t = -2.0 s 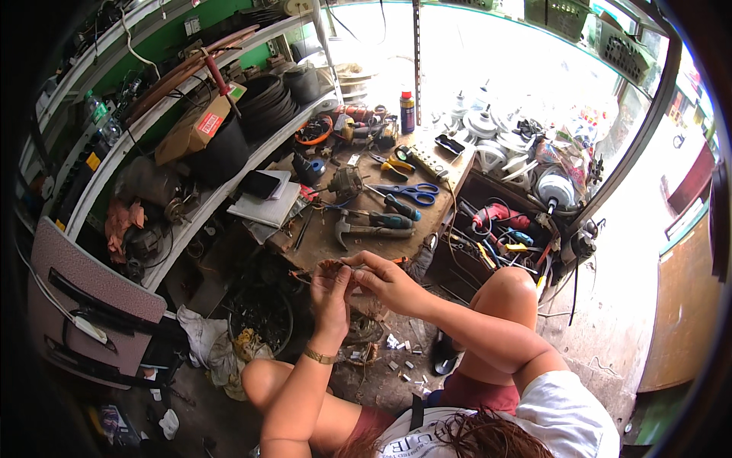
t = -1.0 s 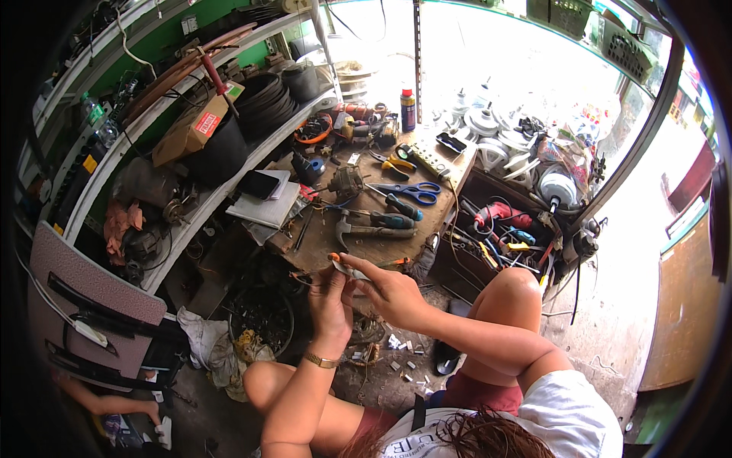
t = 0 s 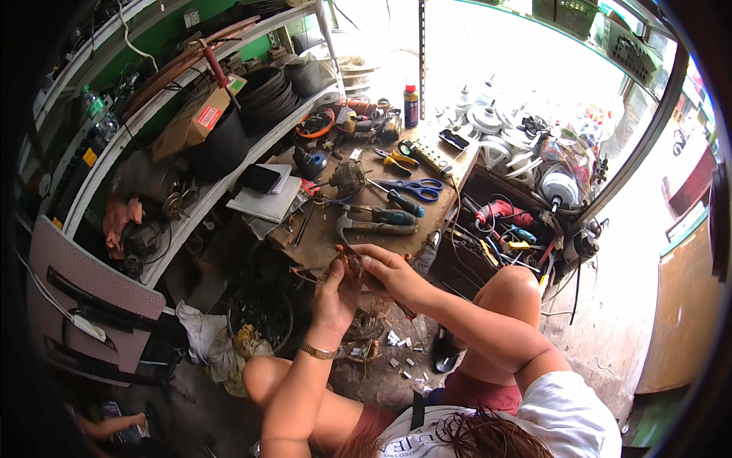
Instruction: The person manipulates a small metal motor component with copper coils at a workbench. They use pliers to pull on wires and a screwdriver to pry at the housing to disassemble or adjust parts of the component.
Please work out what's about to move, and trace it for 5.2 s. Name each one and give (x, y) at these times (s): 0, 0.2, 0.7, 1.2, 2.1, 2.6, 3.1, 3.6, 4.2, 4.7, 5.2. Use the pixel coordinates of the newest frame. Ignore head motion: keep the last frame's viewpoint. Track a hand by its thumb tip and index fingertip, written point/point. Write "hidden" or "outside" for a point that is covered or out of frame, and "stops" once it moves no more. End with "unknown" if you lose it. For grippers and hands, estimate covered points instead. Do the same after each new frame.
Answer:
small copper coil bundle: (348, 261) (333, 266) (346, 273) (342, 278) (345, 274) (330, 273) (326, 273) (328, 271) (322, 267) (338, 293) (336, 303)
knife with reddish handle: (387, 291) (384, 296) (362, 265) (374, 243) (376, 262) (351, 278) (348, 287) (382, 304) (375, 296) (365, 276) (373, 273)
left hand: (338, 263)/(343, 256) (340, 262)/(343, 260) (334, 265)/(347, 261) (328, 270)/(332, 267) (333, 277)/(337, 270) (330, 272)/(329, 265) (333, 273)/(328, 268) (342, 270)/(337, 267) (317, 269)/(324, 257) (353, 290)/(345, 270) (320, 294)/(330, 293)
right hand: (361, 263)/(346, 252) (357, 268)/(340, 260) (360, 270)/(348, 255) (370, 249)/(364, 244) (360, 272)/(361, 272) (356, 281)/(350, 253) (352, 290)/(339, 263) (359, 274)/(340, 268) (364, 283)/(348, 276) (355, 290)/(362, 280) (372, 283)/(374, 263)

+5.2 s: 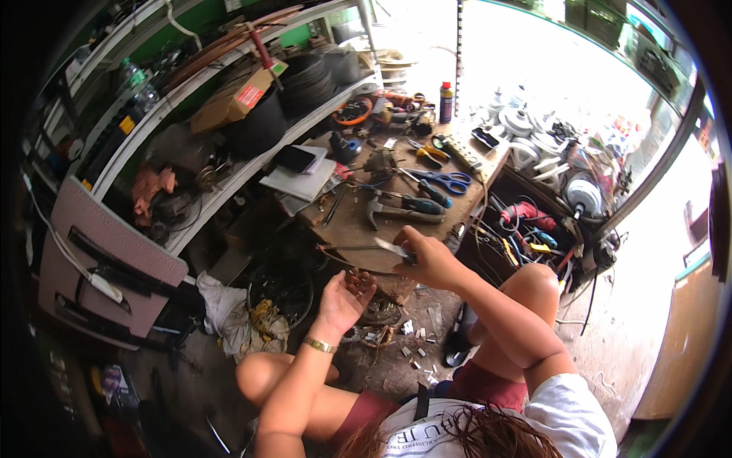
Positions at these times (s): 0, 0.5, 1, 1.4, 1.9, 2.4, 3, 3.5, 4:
small copper coil bundle: (359, 282) (236, 259) hidden hidden hidden hidden hidden hidden hidden
knife with reddish handle: (400, 251) (409, 246) (428, 226) (430, 221) (437, 187) (437, 180) (448, 191) stops
hacksaw with orange ends: (360, 248) (360, 248) (360, 248) (378, 245) (394, 214) (403, 212) stops
metal motor stator with copper coils: (351, 334) (351, 334) (351, 334) (351, 334) (351, 334) (351, 334) (358, 331) (335, 282) (376, 268)
left hand: (345, 271)/(355, 271) (223, 273)/(239, 269) (322, 291)/(324, 292) (346, 257)/(341, 257) (356, 207)/(355, 207) (325, 297)/(318, 291) (361, 345)/(357, 334) (338, 291)/(333, 279) (379, 265)/(377, 257)
right hand: (398, 264)/(401, 244) (410, 260)/(412, 247) (436, 242)/(441, 227) (435, 233)/(436, 218) (441, 187)/(440, 179) (444, 183)/(440, 167) (463, 284)/(453, 274) (441, 209)/(438, 207) (430, 209)/(431, 196)

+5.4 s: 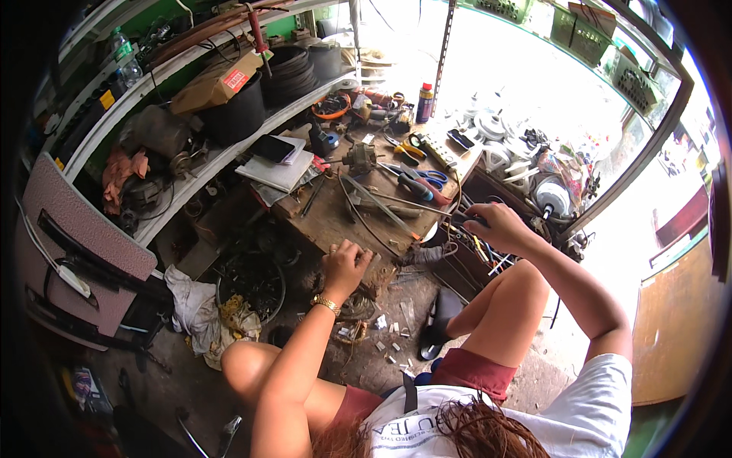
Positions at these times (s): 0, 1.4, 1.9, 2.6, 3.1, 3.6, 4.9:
long screwdriver with dark teal handle: (463, 216) (479, 270) (465, 254) (404, 198) (426, 231) (414, 204) (417, 244)
left hand: (373, 256)/(361, 257) (373, 276)/(368, 270) (359, 254)/(357, 254) (361, 253)/(357, 257) (361, 249)/(357, 256) stops
right hand: (468, 225)/(469, 216) (493, 286)/(482, 267) (482, 266)/(466, 250) (433, 199)/(426, 199) (463, 244)/(449, 234) (448, 217)/(432, 208) (454, 277)/(439, 249)

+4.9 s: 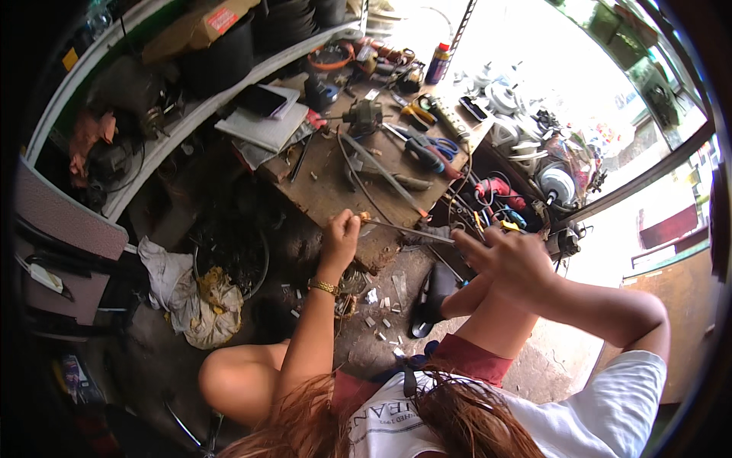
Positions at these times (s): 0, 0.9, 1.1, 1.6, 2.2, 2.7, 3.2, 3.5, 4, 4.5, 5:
metal motor stator with copper coils: (363, 222) (371, 225) (369, 230) (375, 240) (375, 230) (371, 227) (369, 218) (368, 220) (374, 225) (378, 227) (373, 224)
long screwdriver with dark teal handle: (455, 242) (507, 226) (490, 221) (466, 215) (444, 234) (457, 274) (512, 231) (495, 235) (483, 220) (448, 224) (421, 230)
left hand: (355, 216)/(349, 227) (359, 221)/(358, 220) (355, 228)/(359, 227) (360, 230)/(363, 232) (365, 225)/(364, 231) (360, 219)/(361, 230) (372, 216)/(364, 214) (358, 222)/(358, 220) (368, 228)/(365, 228) stops
right hand: (472, 268)/(459, 235) (528, 238)/(517, 216) (513, 228)/(498, 211) (492, 218)/(474, 204) (466, 248)/(464, 231) (477, 308)/(466, 270) (528, 251)/(521, 220) (513, 248)/(501, 224) (508, 228)/(492, 213) (475, 225)/(472, 217) (453, 231)/(457, 226)

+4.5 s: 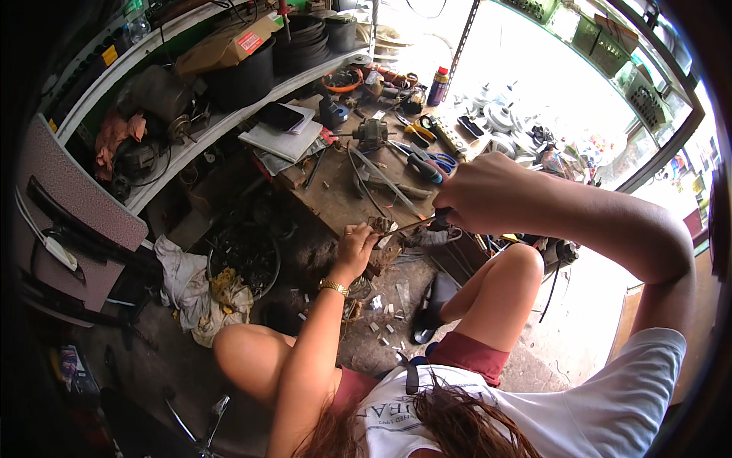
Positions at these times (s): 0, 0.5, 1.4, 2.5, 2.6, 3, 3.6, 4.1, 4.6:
metal motor stator with copper coils: (382, 232) (378, 229) (376, 230) (373, 227) (374, 227) (362, 223) (378, 226) stops
long screwdriver with dark teal handle: (438, 216) (414, 218) (397, 209) (416, 223) (424, 232) (456, 254) (489, 237) (457, 213) (447, 210)
left hand: (378, 233)/(373, 236) (373, 231)/(370, 234) (371, 231)/(367, 238) (369, 227)/(367, 236) (367, 226)/(366, 235) (355, 220)/(358, 216) (370, 231)/(366, 227) (377, 227)/(370, 224) (378, 223)/(371, 227)
right hand: (461, 216)/(459, 210) (440, 218)/(444, 214) (420, 196)/(418, 196) (450, 244)/(435, 223) (449, 281)/(436, 235) (473, 275)/(462, 247) (505, 252)/(497, 231) (477, 221)/(470, 211) (468, 214)/(460, 206)

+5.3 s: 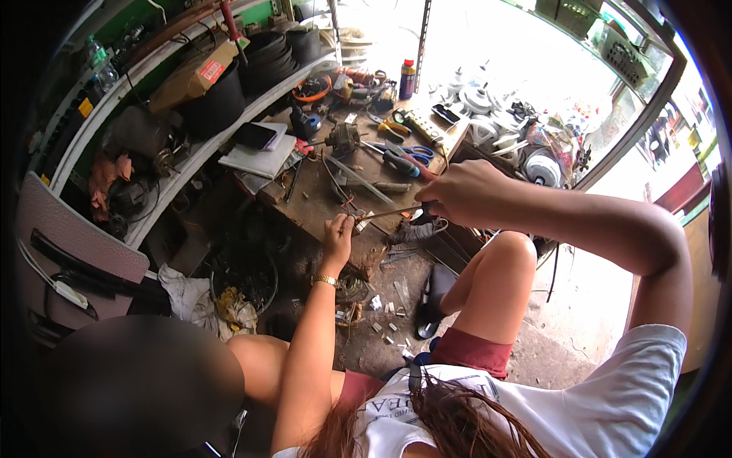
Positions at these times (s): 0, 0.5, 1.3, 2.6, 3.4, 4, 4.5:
metal motor stator with copper coils: (356, 220) (347, 215) (344, 224) (350, 223) (347, 244) (342, 242) (328, 227)
long screwdriver with dark teal handle: (423, 206) (423, 226) (445, 214) (445, 232) (451, 269) (436, 254) (406, 248)
left hand: (353, 218)/(352, 225) (335, 209)/(338, 212) (347, 232)/(340, 226) (358, 220)/(352, 224) (347, 256)/(341, 246) (342, 245)/(335, 247) (318, 221)/(320, 235)
right hand: (436, 214)/(424, 204) (438, 243)/(425, 223) (464, 224)/(452, 208) (462, 242)/(449, 226) (469, 284)/(454, 260) (454, 267)/(437, 245) (423, 269)/(409, 246)

